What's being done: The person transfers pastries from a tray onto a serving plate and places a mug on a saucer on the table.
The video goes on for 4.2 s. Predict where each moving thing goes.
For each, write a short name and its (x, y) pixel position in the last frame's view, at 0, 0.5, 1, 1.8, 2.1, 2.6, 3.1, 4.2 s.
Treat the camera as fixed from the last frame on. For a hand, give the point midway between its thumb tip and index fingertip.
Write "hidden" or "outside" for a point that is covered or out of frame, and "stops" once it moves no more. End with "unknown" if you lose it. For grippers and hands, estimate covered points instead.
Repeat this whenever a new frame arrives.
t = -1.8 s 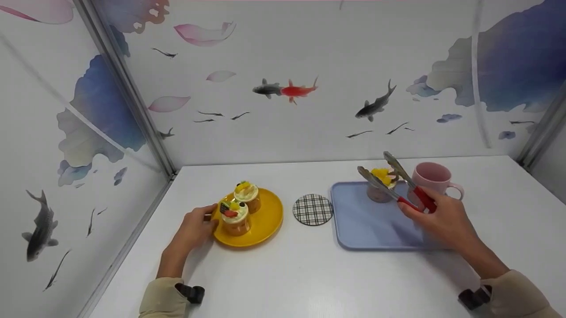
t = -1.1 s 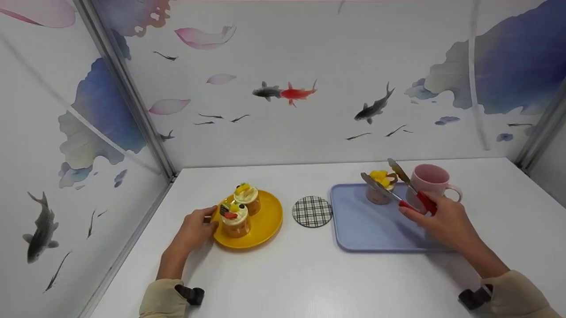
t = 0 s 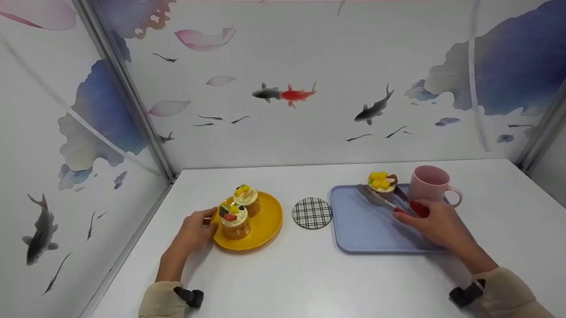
metal tongs with red handles: (404, 206) (405, 206) (406, 205) (401, 203) (397, 204) (392, 206) (390, 208) (383, 207)
cupcake topped with yellow mango cubes: (381, 188) (381, 187) (383, 185) (376, 183) (372, 184) (356, 189) stops
right hand: (404, 214) (406, 213) (408, 211) (402, 211) (398, 213) (393, 216) (389, 219) (383, 217)

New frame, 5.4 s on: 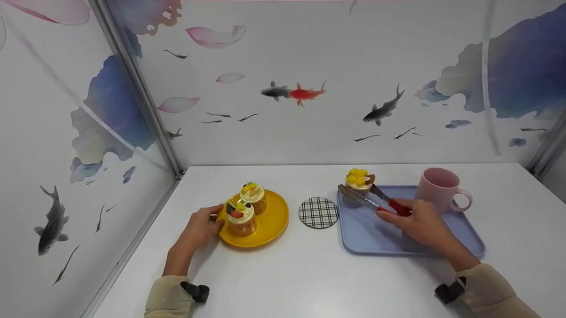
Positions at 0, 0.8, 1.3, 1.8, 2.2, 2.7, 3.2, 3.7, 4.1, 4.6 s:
metal tongs with red handles: (386, 205) (374, 209) (364, 213) (351, 218) (342, 220) (331, 222) (319, 224) (309, 223) (304, 224) (305, 228)
cupcake topped with yellow mango cubes: (358, 185) (344, 188) (333, 191) (320, 196) (309, 199) (299, 202) (287, 204) (278, 204) (273, 207) (268, 212)
right hand: (386, 211) (374, 213) (364, 215) (350, 220) (341, 222) (329, 225) (318, 227) (309, 226) (303, 230) (304, 235)

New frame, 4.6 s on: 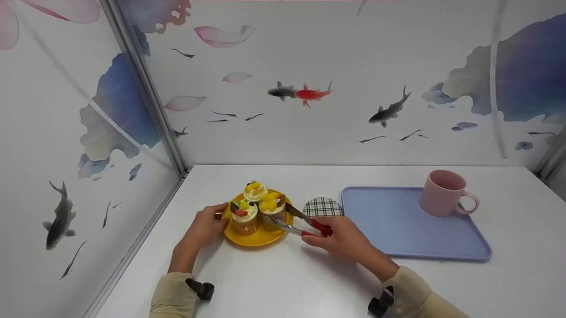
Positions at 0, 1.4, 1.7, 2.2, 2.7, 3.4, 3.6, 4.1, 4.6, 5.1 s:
metal tongs with red handles: (310, 228) (346, 234) (359, 235) (387, 239) (405, 244) (437, 250) (444, 253) (455, 265) (457, 267) (452, 264)
right hand: (309, 235) (345, 236) (359, 236) (383, 238) (403, 242) (438, 251) (447, 255) (459, 269) (459, 273) (459, 249)

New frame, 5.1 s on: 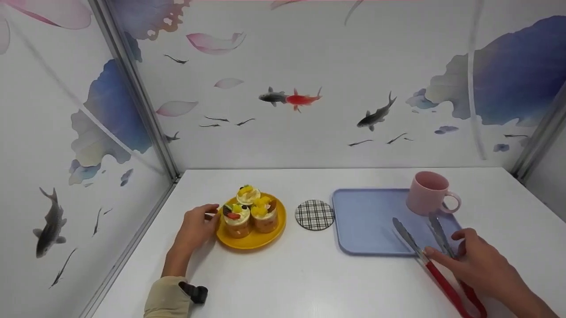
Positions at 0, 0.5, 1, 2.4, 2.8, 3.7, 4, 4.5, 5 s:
left hand: (224, 211) (226, 195) (249, 189) (319, 218) (316, 222) (310, 223) stops
right hand: (443, 246) (447, 212) (458, 189) (449, 197) stops

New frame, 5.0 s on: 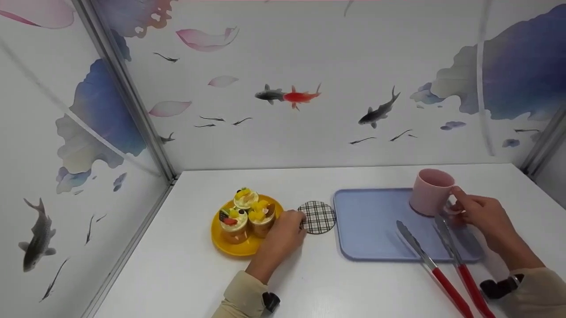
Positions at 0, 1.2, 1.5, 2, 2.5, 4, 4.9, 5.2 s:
pink mug: (432, 192) (421, 186) (416, 186) (406, 189) (396, 191) (371, 191) (342, 196) (334, 198)
right hand: (454, 200) (444, 190) (439, 191) (430, 192) (420, 194) (391, 199) (360, 202) (352, 204)

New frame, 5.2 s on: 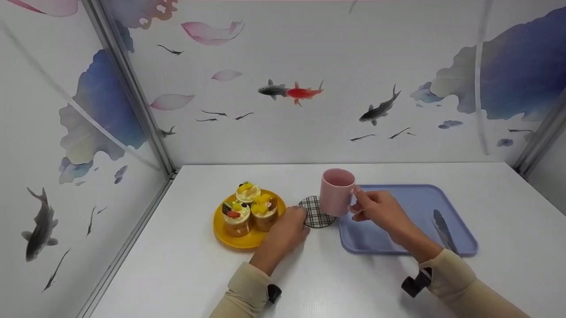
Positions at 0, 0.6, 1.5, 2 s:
pink mug: (336, 193) (325, 193) (317, 195) (317, 196)
right hand: (354, 198) (343, 200) (331, 204) (330, 207)

